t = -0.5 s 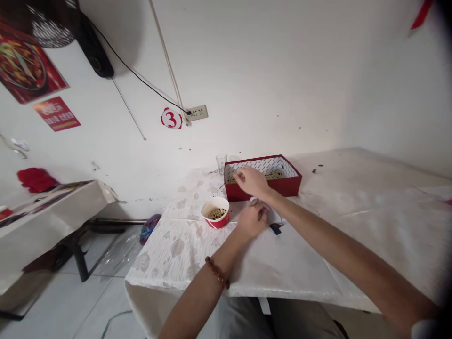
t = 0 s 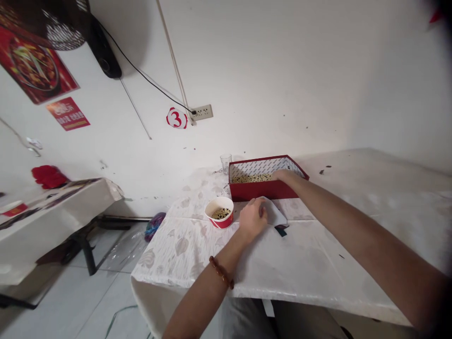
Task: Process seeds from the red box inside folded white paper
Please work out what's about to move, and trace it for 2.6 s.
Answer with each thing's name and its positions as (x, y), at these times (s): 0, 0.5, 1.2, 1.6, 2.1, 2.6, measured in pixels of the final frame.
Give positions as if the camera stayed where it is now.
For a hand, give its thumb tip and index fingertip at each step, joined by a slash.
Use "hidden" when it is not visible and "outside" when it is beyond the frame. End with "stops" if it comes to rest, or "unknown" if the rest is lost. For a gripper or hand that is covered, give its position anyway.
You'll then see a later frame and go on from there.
folded white paper: (274, 213) (274, 213) (266, 209) (259, 203) stops
left hand: (262, 209)/(267, 202) (261, 208)/(254, 204) (249, 199)/(248, 194) (250, 199)/(248, 193) (266, 205)/(250, 189) (266, 202)/(249, 185)
right hand: (266, 180)/(271, 178) (267, 182)/(270, 181) (265, 159)/(266, 165) (271, 204)/(270, 209) (270, 203)/(267, 205) (272, 197)/(268, 198)

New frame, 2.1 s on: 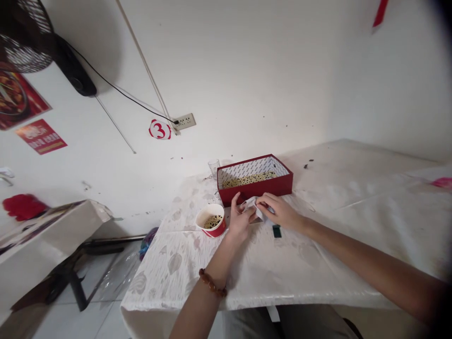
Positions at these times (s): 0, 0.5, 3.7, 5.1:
folded white paper: (254, 207) (251, 206) (258, 212) (261, 214)
left hand: (256, 207)/(240, 194) (255, 205)/(238, 190) (261, 210)/(252, 209) (266, 210)/(258, 211)

